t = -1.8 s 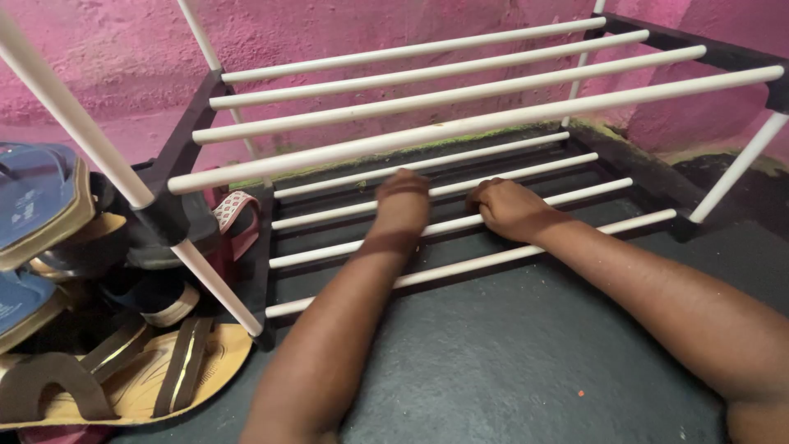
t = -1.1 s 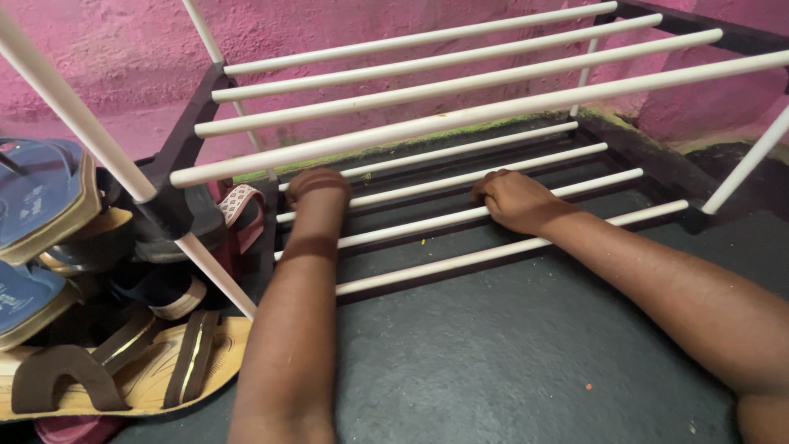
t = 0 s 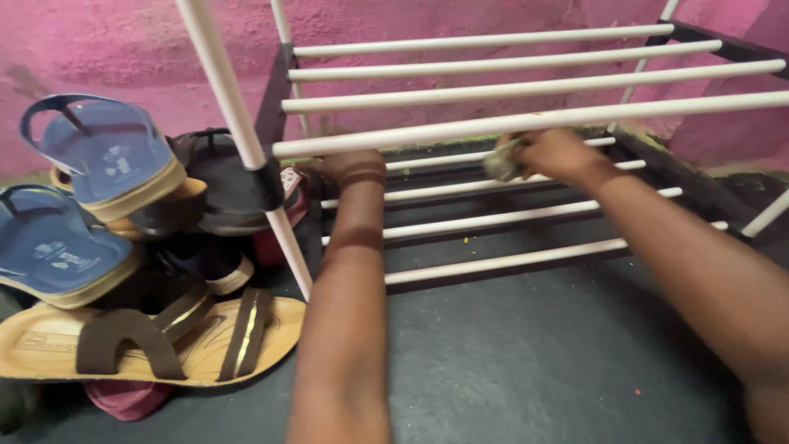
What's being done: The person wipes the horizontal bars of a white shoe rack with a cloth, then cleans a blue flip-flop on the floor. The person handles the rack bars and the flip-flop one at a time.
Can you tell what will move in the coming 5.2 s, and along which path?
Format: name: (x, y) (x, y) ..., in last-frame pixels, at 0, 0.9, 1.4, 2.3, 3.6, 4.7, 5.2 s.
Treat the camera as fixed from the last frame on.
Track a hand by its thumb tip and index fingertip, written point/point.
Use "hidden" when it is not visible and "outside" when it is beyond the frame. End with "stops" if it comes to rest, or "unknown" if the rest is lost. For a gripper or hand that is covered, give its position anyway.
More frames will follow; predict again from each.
small green cloth: (503, 160) (490, 159) (484, 158) hidden (464, 167) hidden hidden
left hand: (353, 133)/(337, 140) (376, 157)/(342, 157) (373, 168)/(347, 151) (373, 164)/(352, 144) (374, 156)/(354, 139) (380, 168)/(351, 147) (389, 161)/(356, 143)
right hand: (515, 153)/(509, 146) (370, 164)/(376, 151) (482, 155)/(493, 133) (601, 122)/(604, 122) (462, 163)/(461, 153) (449, 144)/(450, 144) (405, 164)/(406, 163)

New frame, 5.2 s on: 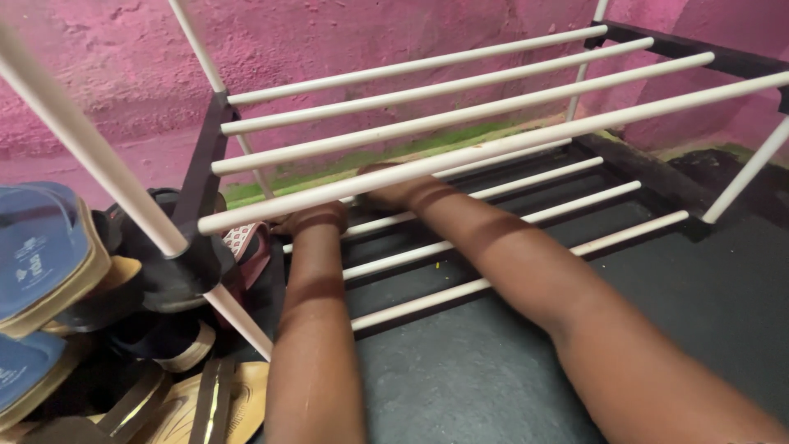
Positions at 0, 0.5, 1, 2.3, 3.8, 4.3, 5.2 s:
small green cloth: hidden (517, 165) hidden (370, 163) hidden hidden (533, 164)
left hand: (346, 193)/(309, 179) (340, 198)/(315, 174) (343, 195)/(314, 174) (345, 168)/(343, 165) (291, 198)/(285, 199) (388, 193)/(378, 172) (363, 207)/(356, 178)
right hand: (363, 195)/(364, 193) (517, 157)/(526, 135) (538, 147)/(539, 140) (386, 163)/(387, 161) (400, 214)/(381, 187) (378, 185)/(372, 174) (536, 144)/(540, 125)

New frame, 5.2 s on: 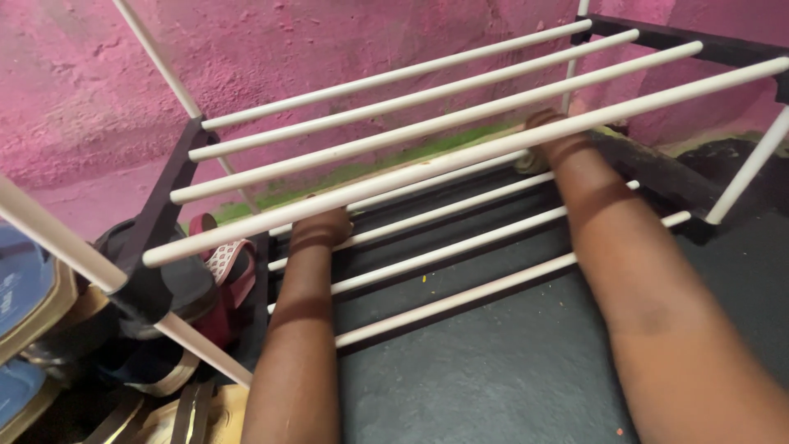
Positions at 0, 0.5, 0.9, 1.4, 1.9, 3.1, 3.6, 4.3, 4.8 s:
small green cloth: (528, 162) (505, 171) (418, 195) (543, 154) hidden (410, 192) (505, 171) (468, 182) (435, 191)
right hand: (529, 141)/(533, 121) (504, 174)/(507, 149) (419, 184)/(420, 172) (545, 145)/(548, 127) (430, 175)/(424, 162) (423, 196)/(410, 175) (497, 140)/(495, 125) (465, 158)/(463, 148) (440, 196)/(427, 174)

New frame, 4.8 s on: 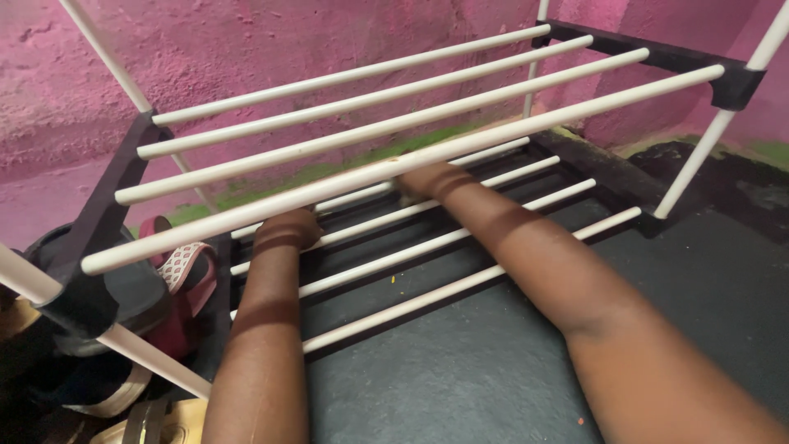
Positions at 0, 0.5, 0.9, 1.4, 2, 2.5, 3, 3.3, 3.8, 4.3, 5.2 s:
small green cloth: (406, 194) (461, 176) (473, 173) (393, 196) (484, 171) (368, 220) (492, 156) (580, 171) (584, 176) (588, 181) (577, 178)
left hand: (324, 232)/(314, 203) (321, 231)/(314, 205) (313, 225)/(312, 203) (312, 224)/(310, 201) (314, 223)/(313, 201) (319, 220)/(313, 203) (408, 203)/(408, 197) (531, 214)/(521, 201) (568, 198)/(574, 192) stops
right hand: (411, 199)/(397, 177) (464, 178)/(459, 152) (470, 161)/(470, 138) (380, 186)/(382, 175) (486, 146)/(481, 130) (369, 202)/(363, 196) (497, 126)/(503, 103) (588, 132)/(592, 122) (605, 138)/(609, 135) (583, 167)/(582, 165) (580, 164)/(578, 162)

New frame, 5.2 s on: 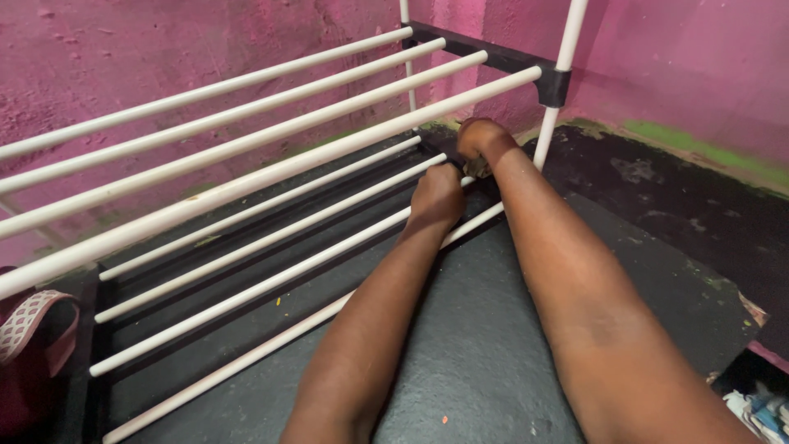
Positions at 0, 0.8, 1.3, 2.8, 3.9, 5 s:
small green cloth: (475, 165) (454, 152) (323, 288) (62, 270) (358, 164) (498, 77)
left hand: (453, 188)/(458, 182) (439, 163)/(437, 148) (299, 296)/(272, 237) outside outside outside
right hand: (475, 152)/(474, 151) (458, 131)/(455, 121) (308, 261)/(292, 246) (112, 259)/(83, 227) (360, 172)/(341, 143) (532, 86)/(516, 73)

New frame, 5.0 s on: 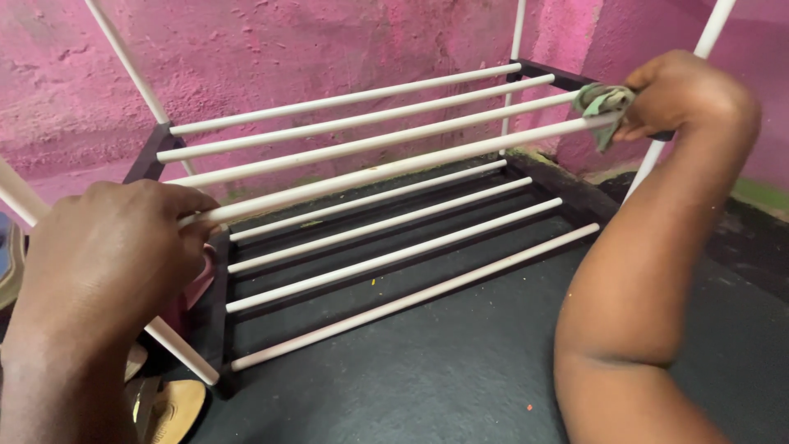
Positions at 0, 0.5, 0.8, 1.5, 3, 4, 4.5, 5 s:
small green cloth: (602, 109) (337, 177) (336, 179) (311, 172) (286, 207) (274, 201) (224, 218) (174, 236)
left hand: (195, 231)/(198, 221) (190, 238)/(204, 222) (202, 233)/(207, 225) (197, 223)/(214, 214) (281, 206)/(267, 187) (273, 201)/(259, 204) (183, 221)/(178, 220) (138, 238)/(138, 243)
right hand: (635, 119)/(619, 107) (397, 184)/(375, 176) (378, 177)/(358, 174) (332, 180)/(364, 189) (375, 198)/(360, 153) (365, 189)/(346, 173) (370, 188)/(347, 166) (365, 196)/(340, 175)

